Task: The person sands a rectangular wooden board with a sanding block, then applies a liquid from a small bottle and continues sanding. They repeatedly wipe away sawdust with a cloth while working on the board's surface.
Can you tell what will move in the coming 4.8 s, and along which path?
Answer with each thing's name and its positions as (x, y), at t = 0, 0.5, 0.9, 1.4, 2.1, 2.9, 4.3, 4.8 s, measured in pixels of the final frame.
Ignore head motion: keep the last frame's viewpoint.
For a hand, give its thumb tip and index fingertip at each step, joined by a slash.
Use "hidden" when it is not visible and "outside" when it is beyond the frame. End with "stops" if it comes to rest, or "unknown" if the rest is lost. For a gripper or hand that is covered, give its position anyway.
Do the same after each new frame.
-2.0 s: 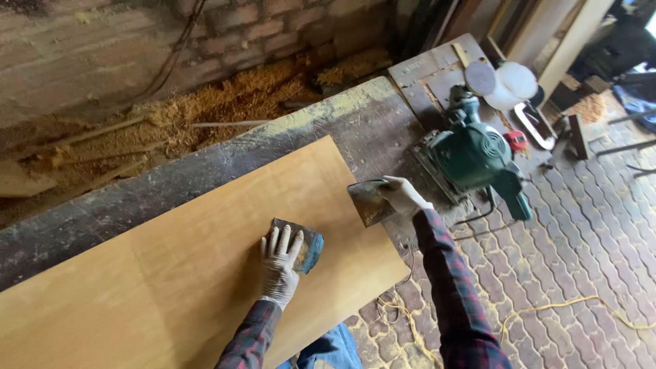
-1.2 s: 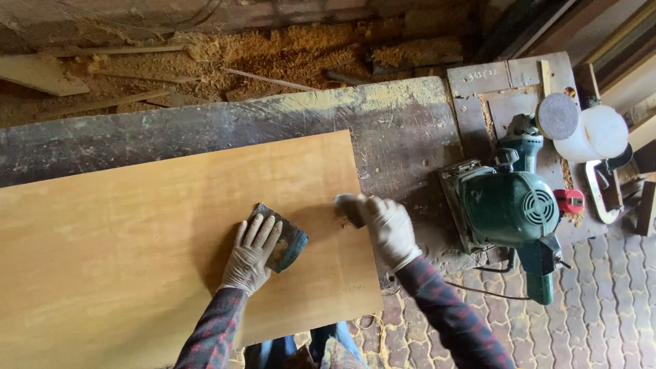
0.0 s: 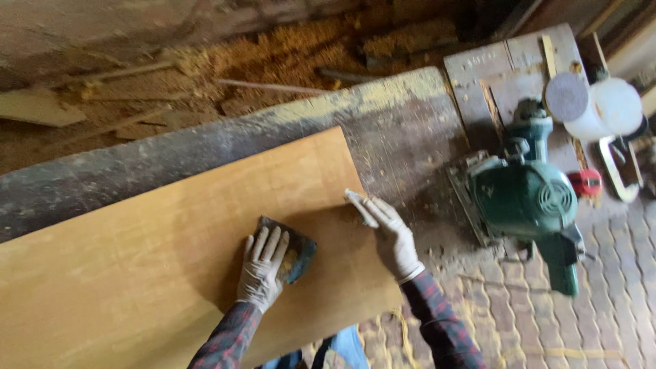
blue-backed sandpaper piece: (291, 249) (242, 185) stops
grey sandpaper piece: (360, 207) (383, 223) (351, 250) (354, 244) (323, 285) (367, 222) (374, 237) (386, 230)
left hand: (280, 271)/(285, 234) (243, 205)/(234, 169) stops
right hand: (377, 225)/(368, 201) (385, 250)/(386, 227) (352, 280)/(352, 248) (358, 269)/(352, 238) (335, 308)/(326, 279) (372, 250)/(368, 218) (368, 259)/(359, 232) (377, 253)/(376, 223)

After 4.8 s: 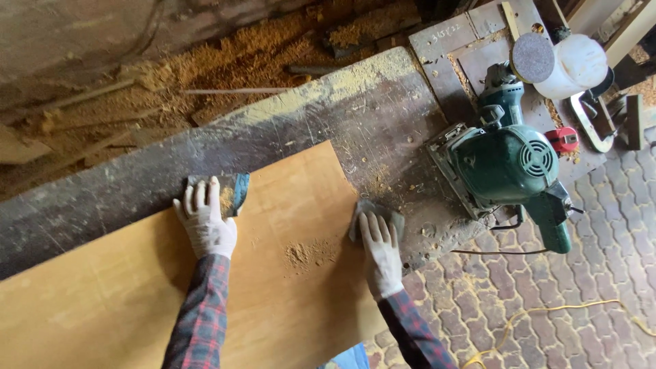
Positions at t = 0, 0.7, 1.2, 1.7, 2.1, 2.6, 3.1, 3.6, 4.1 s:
blue-backed sandpaper piece: (224, 194) (217, 278) (207, 358) (355, 215) (366, 216) (360, 216) (217, 315) (189, 344) outside
grey sandpaper piece: (375, 220) (350, 273) (362, 247) (384, 215) (384, 212) (386, 209) (361, 236) (365, 216) (357, 216)
left hand: (227, 216)/(214, 178) (220, 288)/(206, 263) (211, 368)/(204, 345) (350, 241)/(349, 237) (366, 236)/(365, 238) (357, 235)/(354, 209) (213, 329)/(199, 311) (190, 353)/(184, 346) outside
right hand: (369, 244)/(365, 214) (360, 289)/(351, 258) (384, 256)/(370, 234) (389, 224)/(387, 213) (387, 223)/(384, 213) (389, 222)/(383, 212) (381, 244)/(371, 220) (364, 227)/(366, 219) (365, 213)/(361, 204)

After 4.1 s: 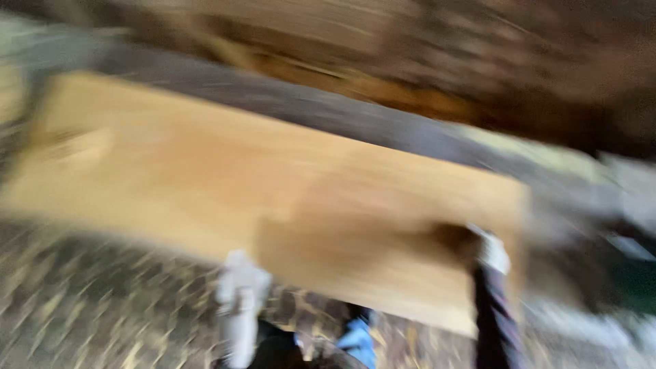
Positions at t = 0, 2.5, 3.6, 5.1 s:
blue-backed sandpaper piece: (244, 279) hidden (392, 171) (391, 172)
small white glue bottle: hidden (403, 348) (519, 289) (509, 260)
right hand: (486, 232)/(484, 225) (386, 350)/(406, 350) (513, 296)/(538, 289) (507, 273)/(524, 255)

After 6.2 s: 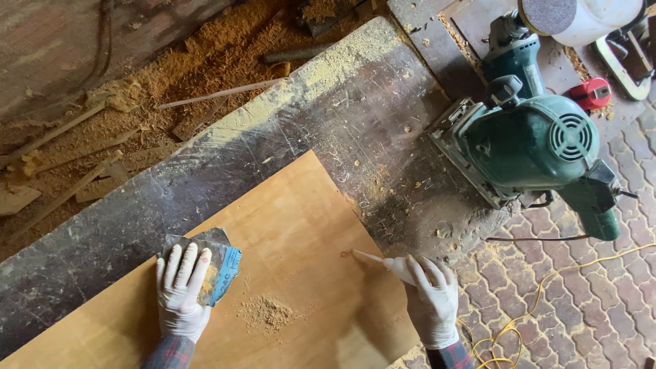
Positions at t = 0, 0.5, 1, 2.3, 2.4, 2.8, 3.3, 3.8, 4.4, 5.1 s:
blue-backed sandpaper piece: (210, 270) (209, 268) (209, 268) (211, 268) (210, 267) (212, 265) (210, 269) (214, 266) (215, 266) (225, 263)
small white glue bottle: (400, 268) (407, 262) (410, 259) (365, 292) (362, 293) (354, 297) (384, 282) (413, 262) (414, 265) (335, 333)
left hand: (207, 282)/(206, 252) (207, 282)/(206, 251) (208, 279)/(206, 251) (214, 275)/(207, 253) (213, 276)/(208, 253) (212, 276)/(208, 252) (207, 280)/(208, 252) (213, 277)/(211, 249) (215, 276)/(212, 250) (221, 276)/(208, 259)
right hand: (405, 278)/(409, 257) (414, 273)/(419, 252) (419, 271)/(422, 250) (380, 296)/(382, 277) (377, 298)/(378, 279) (373, 305)/(369, 282) (395, 287)/(397, 268) (419, 268)/(425, 253) (418, 270)/(427, 255) (340, 324)/(347, 297)

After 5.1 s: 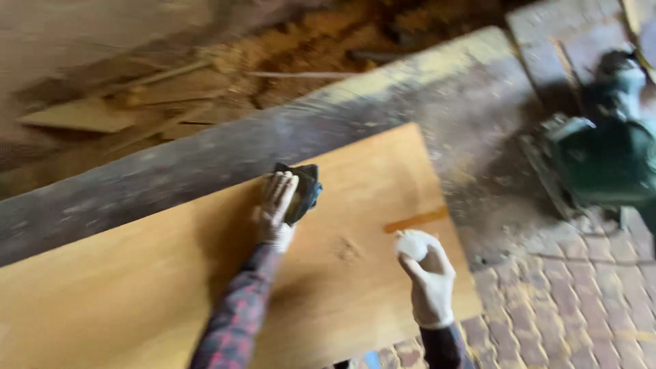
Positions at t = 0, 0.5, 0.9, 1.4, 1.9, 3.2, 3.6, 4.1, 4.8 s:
blue-backed sandpaper piece: (300, 193) (188, 355) (192, 351) (269, 335) (338, 329) (252, 261) (252, 257) (256, 256) (257, 256)
grey sandpaper piece: hidden hidden hidden (277, 335) (355, 322) (344, 244) (364, 234) (434, 187) (439, 183)
small white glue bottle: (411, 245) (182, 248) (141, 248) stops
left hand: (293, 206)/(290, 184) (192, 360)/(180, 340) (188, 363)/(190, 332) outside/(271, 324) (335, 342)/(343, 326) (265, 282)/(250, 247) (263, 276)/(250, 245) (267, 279)/(254, 244) (266, 278)/(256, 244)
right hand: (400, 257)/(409, 237) (192, 249)/(191, 232) (204, 296)/(202, 278) outside/(273, 325) (361, 346)/(351, 302) (356, 270)/(347, 234) (380, 242)/(379, 234) (446, 201)/(430, 181) (461, 189)/(442, 174)

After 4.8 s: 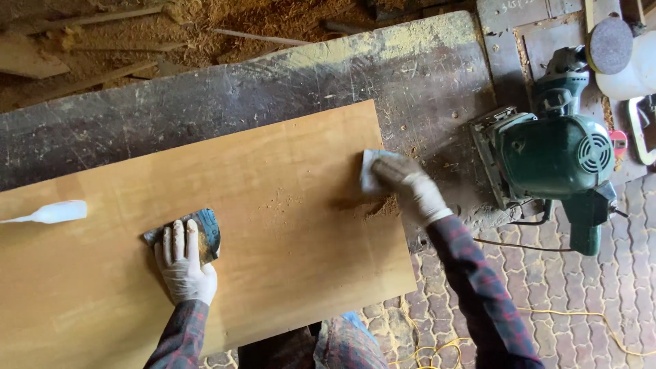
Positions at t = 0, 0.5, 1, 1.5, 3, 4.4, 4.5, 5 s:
blue-backed sandpaper piece: (192, 236) (189, 234) (190, 234) (186, 240) (238, 230) (234, 227) (235, 233) (237, 232)
grey sandpaper piece: (379, 171) (378, 221) (383, 196) (288, 206) (325, 223) (367, 190) (368, 200) (370, 202)
left hand: (201, 258)/(190, 222) (201, 256)/(190, 220) (203, 257)/(191, 221) (201, 261)/(188, 226) (250, 252)/(244, 216) (246, 255)/(239, 216) stops
right hand: (399, 179)/(383, 163) (394, 239)/(380, 213) (402, 213)/(388, 189) (306, 216)/(285, 200) (335, 247)/(322, 220) (382, 215)/(374, 188) stops

